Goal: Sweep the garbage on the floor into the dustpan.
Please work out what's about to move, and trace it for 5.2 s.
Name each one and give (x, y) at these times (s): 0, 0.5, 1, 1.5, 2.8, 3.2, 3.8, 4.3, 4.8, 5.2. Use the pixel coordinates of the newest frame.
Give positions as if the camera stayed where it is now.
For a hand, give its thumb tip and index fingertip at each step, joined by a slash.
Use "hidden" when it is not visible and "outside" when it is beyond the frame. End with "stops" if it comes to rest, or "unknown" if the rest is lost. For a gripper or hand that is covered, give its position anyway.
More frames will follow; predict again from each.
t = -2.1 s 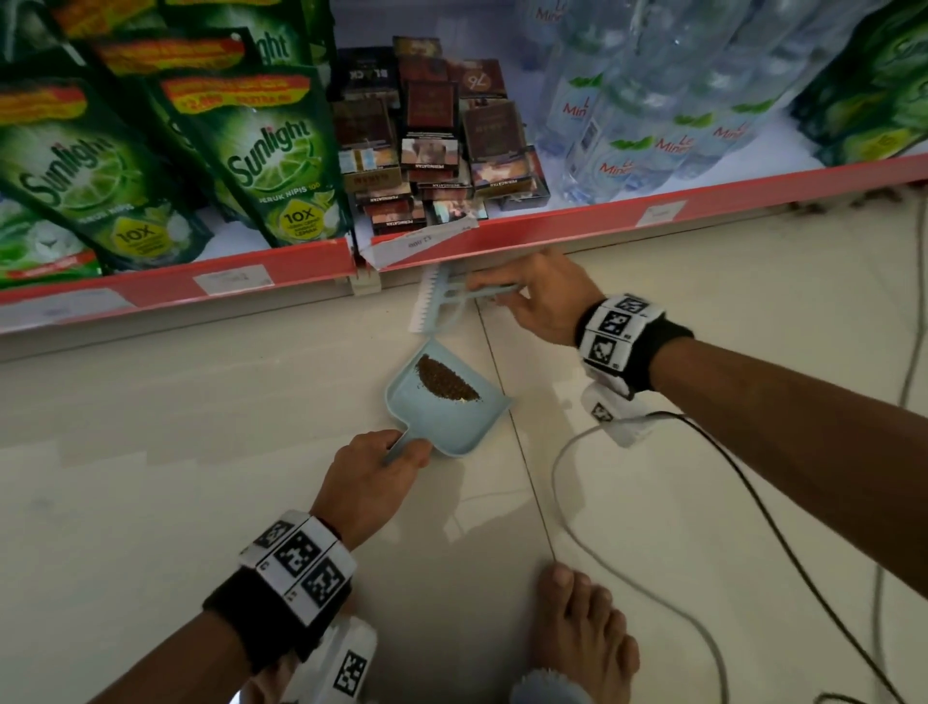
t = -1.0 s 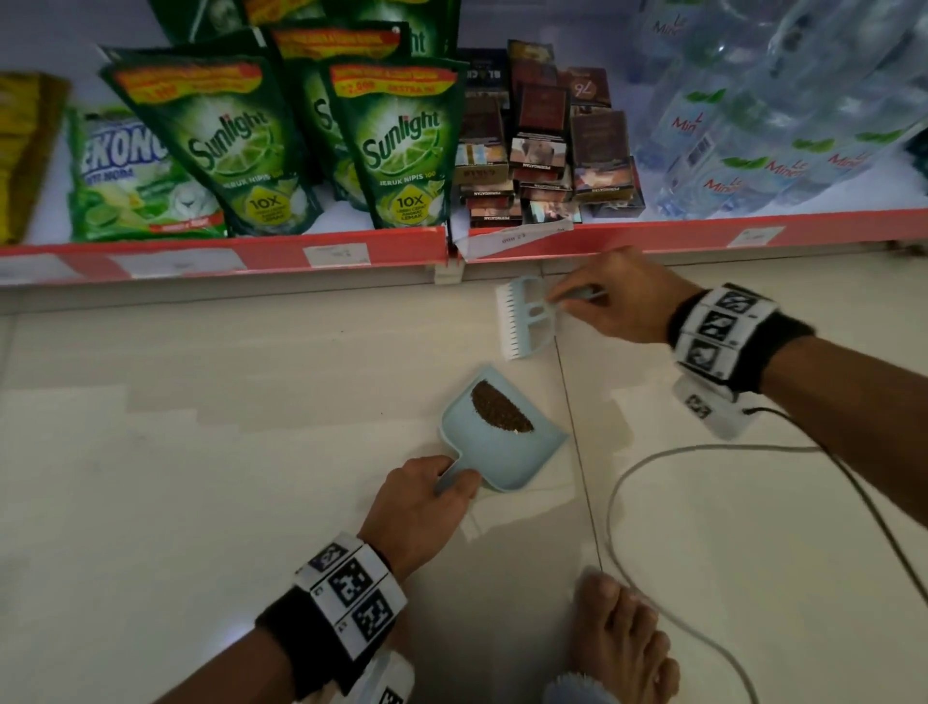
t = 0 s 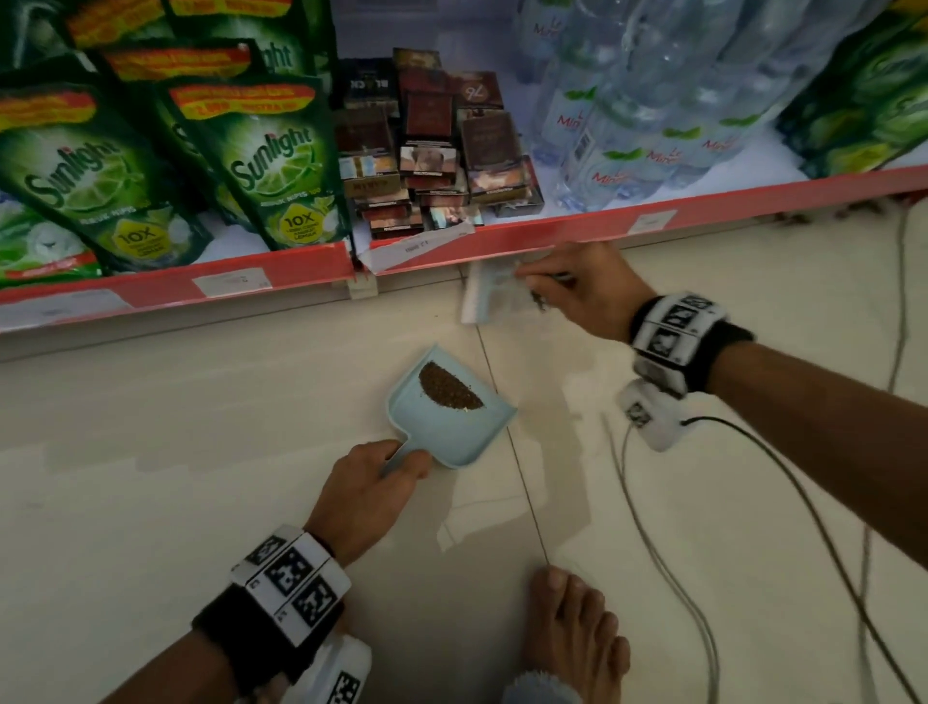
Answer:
light blue dustpan: (447, 409) (465, 384) (462, 384) (477, 383) (475, 379) (494, 384) (466, 397) (464, 425) (480, 436) (482, 449)
small light blue hand brush: (489, 289) (591, 280) (465, 283) (499, 279) (632, 285) (559, 286) (596, 294) (472, 313) (485, 303) (474, 332)
left hand: (421, 450)/(413, 480) (440, 421)/(432, 449) (436, 421)/(432, 450) (454, 419)/(447, 447) (453, 419)/(447, 444) (468, 420)/(460, 448) (440, 431)/(437, 461) (436, 468)/(425, 494) (448, 474)/(432, 500) (449, 489)/(428, 514)
right hand: (535, 280)/(523, 278) (631, 280)/(616, 274) (505, 291)/(490, 278) (539, 285)/(535, 280) (687, 281)/(670, 276) (616, 275)/(600, 265) (654, 284)/(634, 279) (524, 310)/(506, 305) (539, 297)/(526, 284) (526, 317)/(508, 317)

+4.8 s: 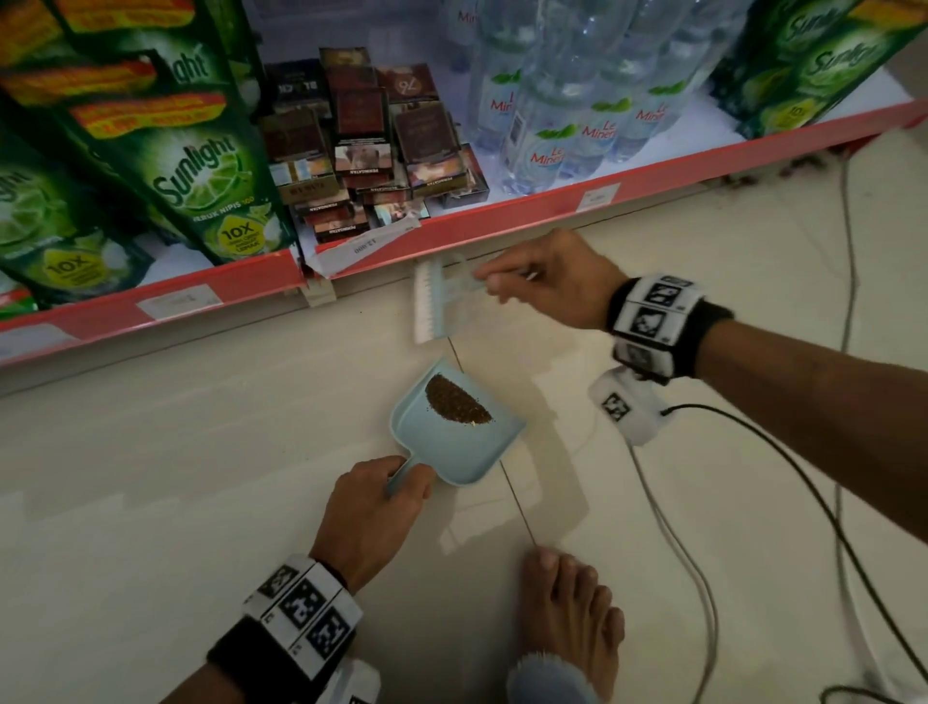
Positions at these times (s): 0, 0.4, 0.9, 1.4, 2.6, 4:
light blue dustpan: (452, 427) (456, 440) (463, 392) (478, 373) (527, 327) (598, 312)
small light blue hand brush: (442, 295) (436, 325) (548, 306) (644, 286) (597, 247) (716, 293)
left hand: (423, 468)/(411, 497) (425, 483)/(409, 511) (434, 432)/(416, 462) (446, 407)/(430, 437) (503, 351)/(486, 384) (568, 336)/(567, 355)
right hand: (494, 283)/(481, 272) (485, 305)/(468, 307) (614, 283)/(594, 269) (711, 256)/(687, 255) (653, 230)/(647, 240) (748, 257)/(731, 260)

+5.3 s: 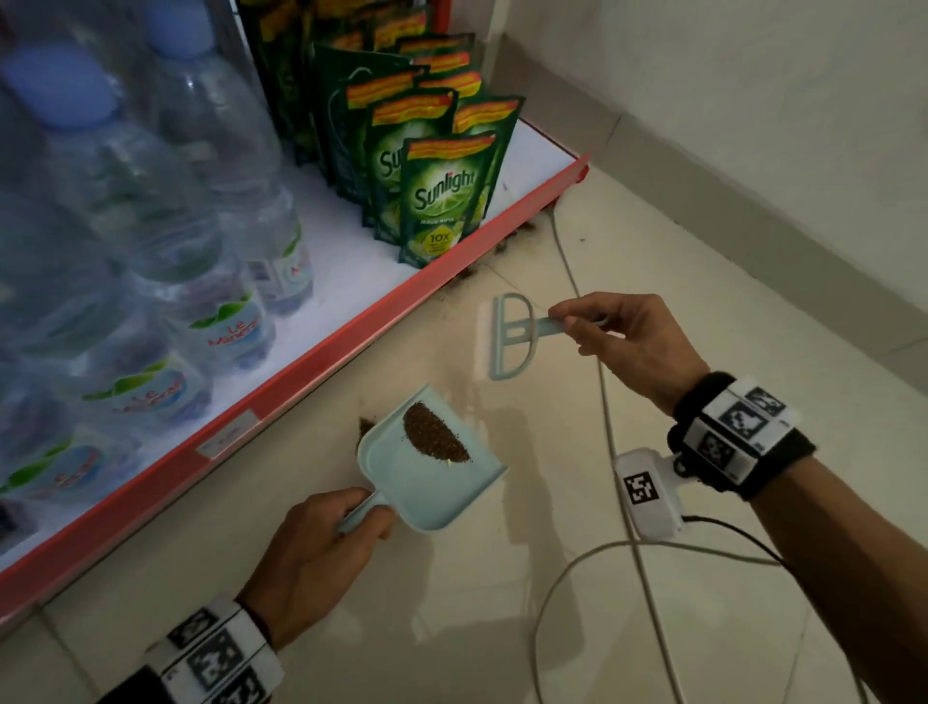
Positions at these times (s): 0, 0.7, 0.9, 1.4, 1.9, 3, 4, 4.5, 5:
light blue dustpan: (426, 463) (474, 362) (462, 357) (465, 355) (466, 357) (447, 379) (425, 395) (431, 395) (414, 402)
small light blue hand brush: (510, 334) (541, 217) (544, 216) (538, 221) (546, 221) (474, 282) (460, 290) (491, 301) (509, 254)
left hand: (387, 505)/(377, 534) (447, 393)/(447, 417) (441, 387)/(438, 411) (445, 390)/(435, 416) (447, 393)/(439, 420) (425, 415)/(414, 446) (401, 434)/(396, 462) (407, 436)/(398, 464) (388, 449)/(387, 472)
right hand: (569, 320)/(556, 312) (555, 224)/(548, 221) (548, 211)/(538, 204) (545, 217)/(532, 215) (563, 215)/(551, 215) (497, 277)/(485, 270) (476, 291)/(466, 290) (513, 303)/(507, 315) (528, 260)/(518, 257)

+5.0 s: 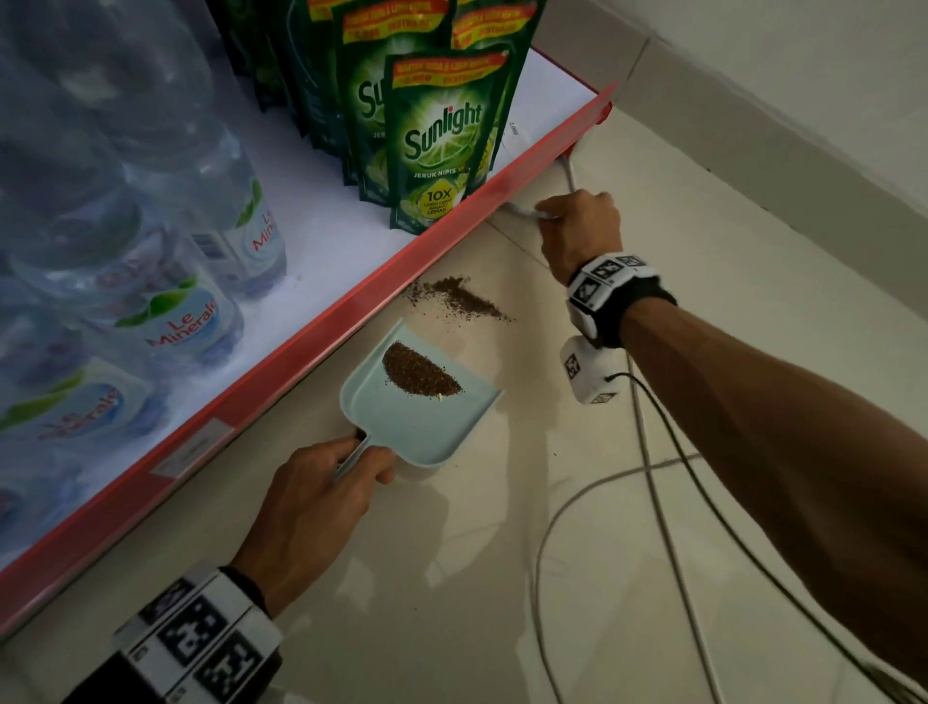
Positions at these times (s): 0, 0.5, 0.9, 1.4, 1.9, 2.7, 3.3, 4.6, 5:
light blue dustpan: (416, 398) (418, 426) (417, 437) (400, 441) (386, 438) (351, 479) (344, 508) (366, 504) (351, 513)
small light blue hand brush: (522, 212) (490, 283) (491, 321) (462, 281) (511, 225) (429, 288) (413, 305) (456, 390) (511, 286)
left hand: (388, 459)/(388, 481) (384, 484)/(383, 509) (380, 493)/(368, 526) (366, 499)/(352, 534) (350, 495)/(351, 525) (315, 541)/(320, 567) (306, 582)/(304, 600) (330, 572)/(336, 587) (317, 585)/(318, 603)
right hand: (545, 218)/(532, 216) (525, 277)/(510, 270) (529, 326)/(520, 336) (485, 282)/(481, 289) (539, 227)/(531, 221) (464, 291)/(450, 284) (438, 313)/(424, 304) (488, 403)/(479, 402) (541, 293)/(536, 293)

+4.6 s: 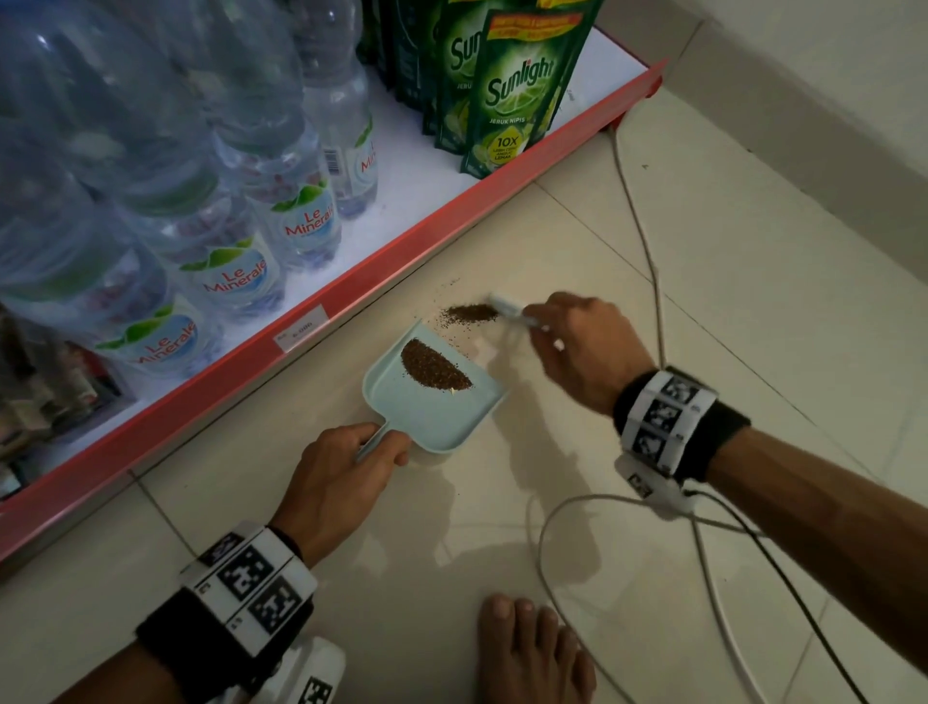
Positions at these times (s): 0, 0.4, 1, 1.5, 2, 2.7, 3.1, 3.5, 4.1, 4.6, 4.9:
light blue dustpan: (431, 390) (418, 397) (369, 426) (356, 444) (369, 432) (405, 421) (412, 420) (423, 420) (512, 293) (535, 264) (530, 263)
small light blue hand brush: (509, 309) (560, 230) (504, 242) (410, 319) (468, 289) (491, 319) (580, 287) (499, 331) (609, 152) (593, 186) (596, 142)
left hand: (401, 436)/(403, 454) (391, 445)/(387, 466) (342, 479)/(350, 501) (329, 499)/(335, 521) (339, 484)/(346, 504) (375, 474)/(372, 493) (383, 470)/(379, 490) (390, 468)/(391, 488) (491, 324)/(480, 352) (513, 288)/(515, 311) (508, 290)/(509, 317)
right hand: (537, 319)/(526, 324) (587, 235)/(581, 239) (545, 250)/(530, 240) (472, 315)/(447, 310) (500, 308)/(489, 303) (509, 347)/(503, 340) (601, 302)/(597, 295) (520, 337)/(514, 341) (635, 141)/(626, 143) (633, 170)/(616, 174) (607, 142)/(594, 140)

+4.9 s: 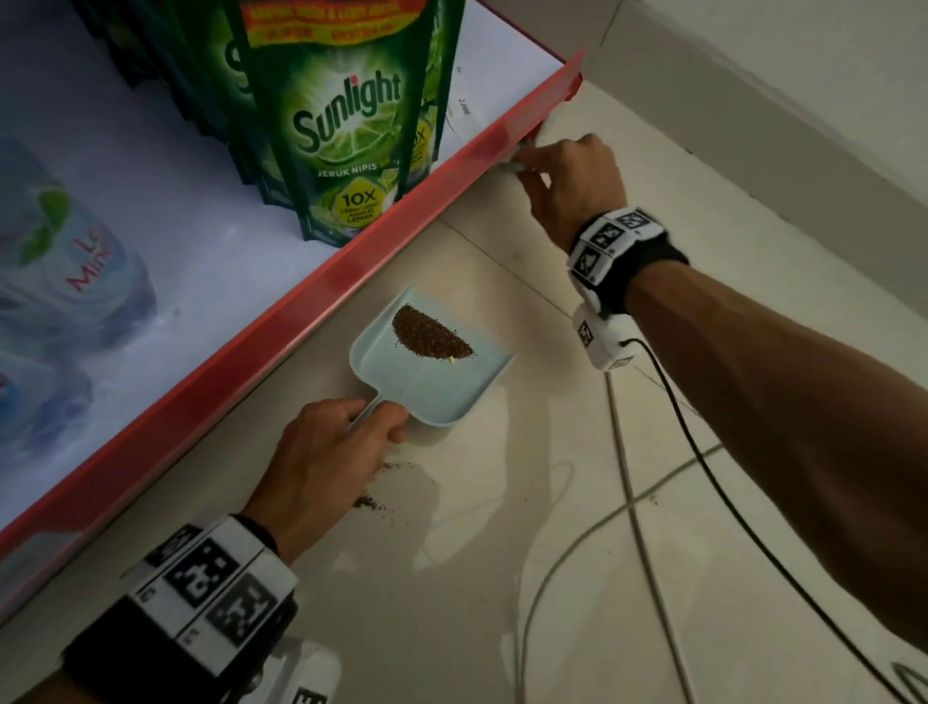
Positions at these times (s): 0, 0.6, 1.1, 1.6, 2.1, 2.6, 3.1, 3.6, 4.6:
light blue dustpan: (428, 359) (414, 377) (392, 417) (358, 455) (324, 479) (295, 507) (271, 582) (244, 678) outside
small light blue hand brush: (508, 166) (505, 239) (514, 273) (483, 228) (483, 218) (350, 368) (385, 417) (423, 450) (372, 391)
left hand: (398, 404)/(406, 439) (380, 433)/(375, 466) (354, 478)/(350, 516) (319, 513)/(335, 546) (281, 550)/(296, 576) (251, 586)/(265, 608) (222, 675)/(240, 695) outside outside
right hand: (521, 167)/(505, 162) (550, 239)/(533, 242) (551, 270)/(547, 279) (522, 216)/(512, 219) (523, 217)/(508, 220) (406, 361)/(393, 352) (434, 414)/(422, 412) (436, 473)/(434, 466) (415, 401)/(415, 397)

